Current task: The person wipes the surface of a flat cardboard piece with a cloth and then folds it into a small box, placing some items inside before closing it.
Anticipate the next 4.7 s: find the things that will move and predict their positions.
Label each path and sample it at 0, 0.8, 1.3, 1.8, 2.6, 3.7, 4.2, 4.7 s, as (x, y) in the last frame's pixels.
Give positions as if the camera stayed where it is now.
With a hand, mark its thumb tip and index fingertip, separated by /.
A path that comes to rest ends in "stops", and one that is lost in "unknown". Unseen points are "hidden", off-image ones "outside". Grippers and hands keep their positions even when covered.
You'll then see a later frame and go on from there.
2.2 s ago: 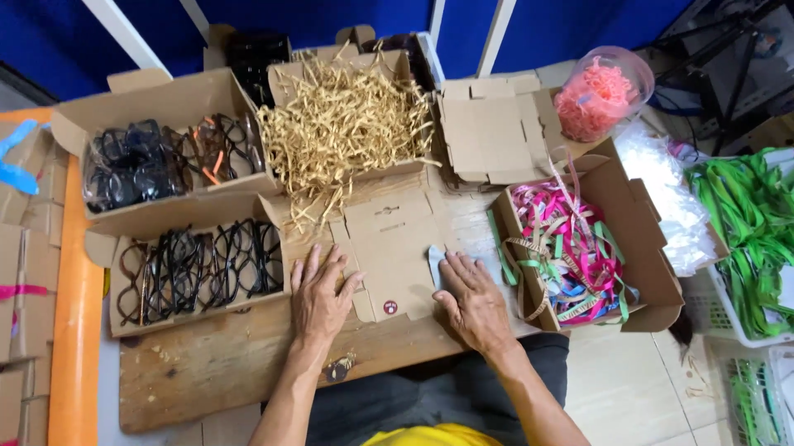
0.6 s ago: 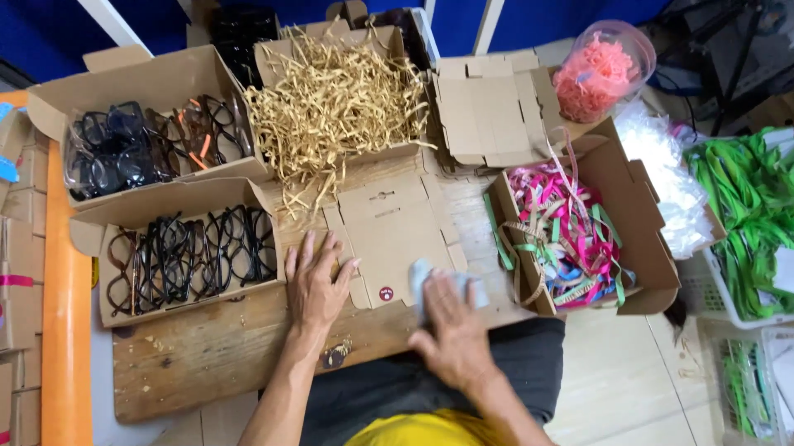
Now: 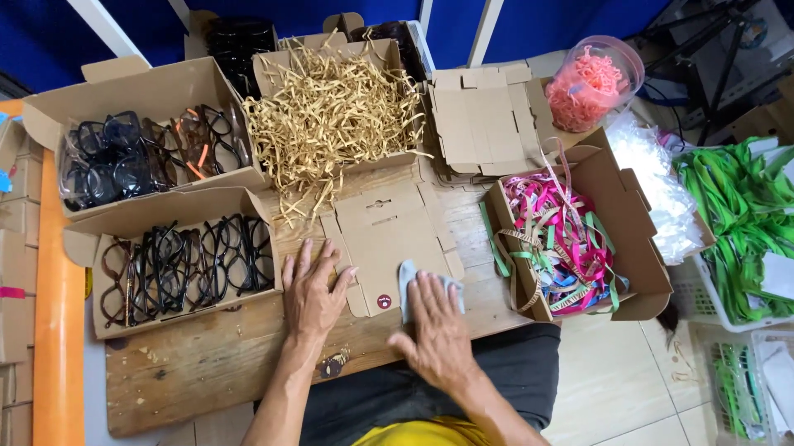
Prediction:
light blue cloth: (427, 287) (423, 194) (392, 214) (407, 204) (434, 216) (372, 225) (365, 248) (377, 273)
left hand: (354, 271)/(340, 255) (356, 269)/(341, 252) (351, 274)/(342, 254) (356, 271)/(342, 255) (356, 275)/(344, 258) (350, 273)/(343, 257) (348, 294)/(325, 239) (362, 315)/(312, 241)
right hand: (388, 340)/(413, 279) (378, 224)/(410, 187) (328, 254)/(364, 207) (360, 234)/(384, 197) (399, 243)/(425, 206) (322, 272)/(344, 220) (334, 301)/(338, 252) (348, 337)/(344, 277)

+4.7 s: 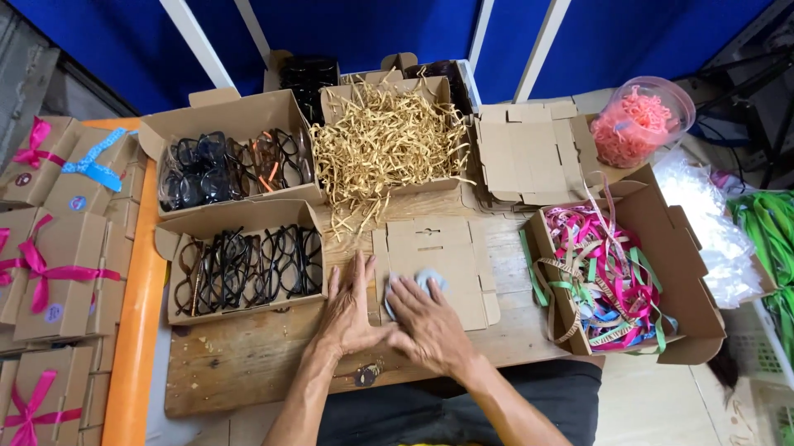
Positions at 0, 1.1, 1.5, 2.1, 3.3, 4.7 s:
light blue cloth: (417, 286) (440, 242) (467, 240) (435, 323) (467, 321) (512, 182)
left hand: (398, 328)/(358, 252) (402, 329)/(382, 258) (402, 327)/(382, 258) (401, 326)/(383, 258) (401, 327)/(383, 257) (406, 310)/(381, 257)
right hand: (386, 343)/(385, 288) (399, 265)/(416, 226) (426, 255)/(464, 218) (386, 383)/(413, 315) (438, 359)/(462, 312) (471, 249)/(481, 231)

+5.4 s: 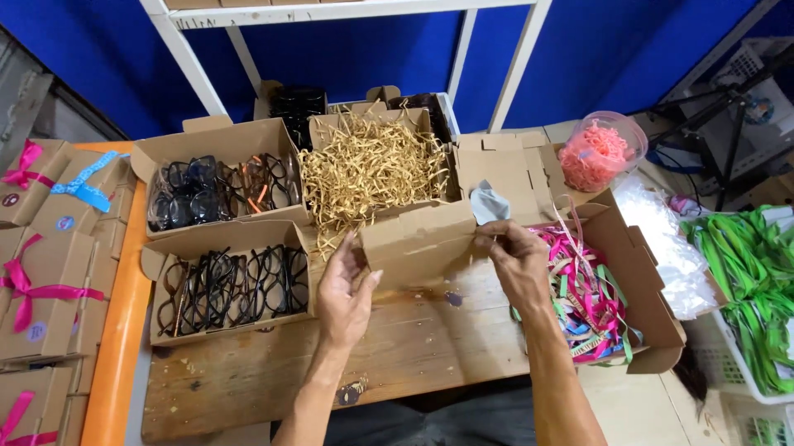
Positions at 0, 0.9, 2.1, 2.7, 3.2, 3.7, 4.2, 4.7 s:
small foldable cardboard box blank: (419, 248) (407, 303) (411, 299) (412, 306) (409, 305) (409, 304) (410, 294) (408, 292)
left hand: (382, 278)/(354, 236) (356, 351)/(370, 345) (363, 350)/(380, 343) (396, 357)/(378, 333) (380, 337)/(379, 325) (388, 330)/(381, 331) (371, 312)/(378, 334) (388, 327)/(380, 314)
right hand: (474, 241)/(474, 234) (475, 331)/(454, 329) (475, 332)/(457, 331) (467, 324)/(455, 323) (454, 328)/(447, 323) (451, 344)/(445, 326) (447, 330)/(453, 329) (440, 323)/(444, 322)

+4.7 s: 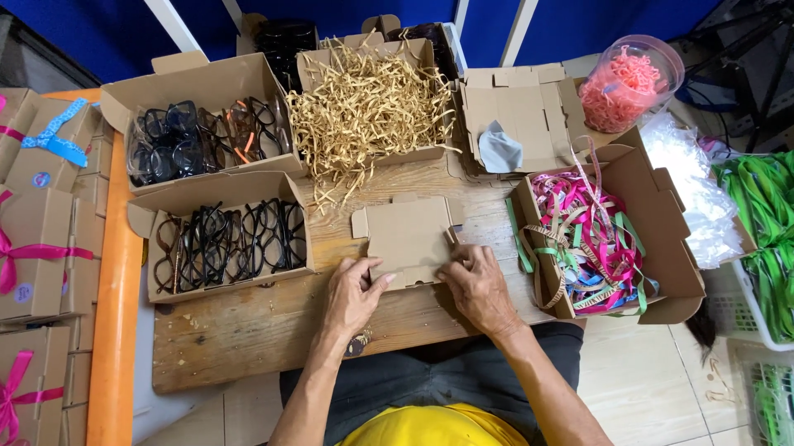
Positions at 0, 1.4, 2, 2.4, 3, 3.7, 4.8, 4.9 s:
small foldable cardboard box blank: (408, 243) (416, 260) (418, 265) (413, 251) (408, 243) (407, 238) (410, 234) (406, 232)
left hand: (388, 280)/(379, 267) (396, 307)/(392, 301) (394, 310)/(391, 305) (396, 296)/(389, 291) (396, 289)/(386, 285) (400, 288)/(394, 283) (402, 286)/(392, 266) (402, 285)/(388, 265)
right hand: (442, 274)/(446, 273) (426, 298)/(416, 295) (418, 303)/(413, 297) (432, 288)/(433, 289) (426, 280)/(439, 286) (426, 277)/(433, 281) (426, 278)/(434, 255) (430, 273)/(438, 250)

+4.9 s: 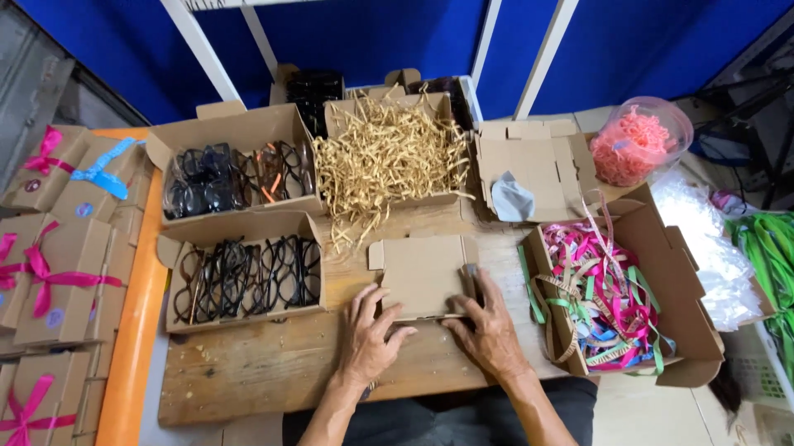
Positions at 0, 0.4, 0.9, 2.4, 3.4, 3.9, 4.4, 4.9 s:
left hand: (415, 330)/(402, 309) (424, 327)/(383, 273) (426, 317)/(385, 267) (422, 318)/(387, 264) (291, 188)/(326, 178) (304, 135)/(344, 153) (332, 153)/(358, 166) (312, 154)/(343, 159)
right hand: (444, 320)/(453, 298) (445, 319)/(452, 301) (452, 285)/(451, 280) (463, 292)/(494, 256) (362, 182)/(356, 178) (384, 172)/(377, 163) (368, 190)/(390, 158) (377, 202)/(373, 196)

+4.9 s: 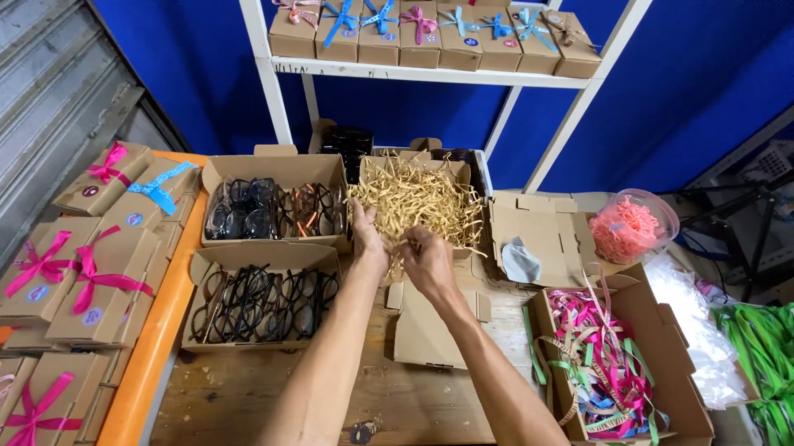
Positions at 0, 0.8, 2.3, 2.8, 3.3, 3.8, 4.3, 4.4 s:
handful of tan shredded paper: (404, 247) (469, 299) (431, 352) (425, 362) (421, 364) (428, 362) (432, 370) (434, 372)
left hand: (350, 199)/(372, 206) (374, 194)/(374, 207) (437, 380)/(427, 367) (413, 360)/(417, 347) (406, 359)/(412, 365) (408, 362)/(415, 365) (424, 367)/(424, 364) (429, 370)/(431, 367)
right hand: (402, 249)/(398, 244) (488, 300)/(490, 294) (424, 344)/(417, 344) (439, 373)/(445, 379) (435, 376)/(433, 365) (432, 387)/(441, 371) (438, 382)/(446, 370) (439, 383)/(443, 373)

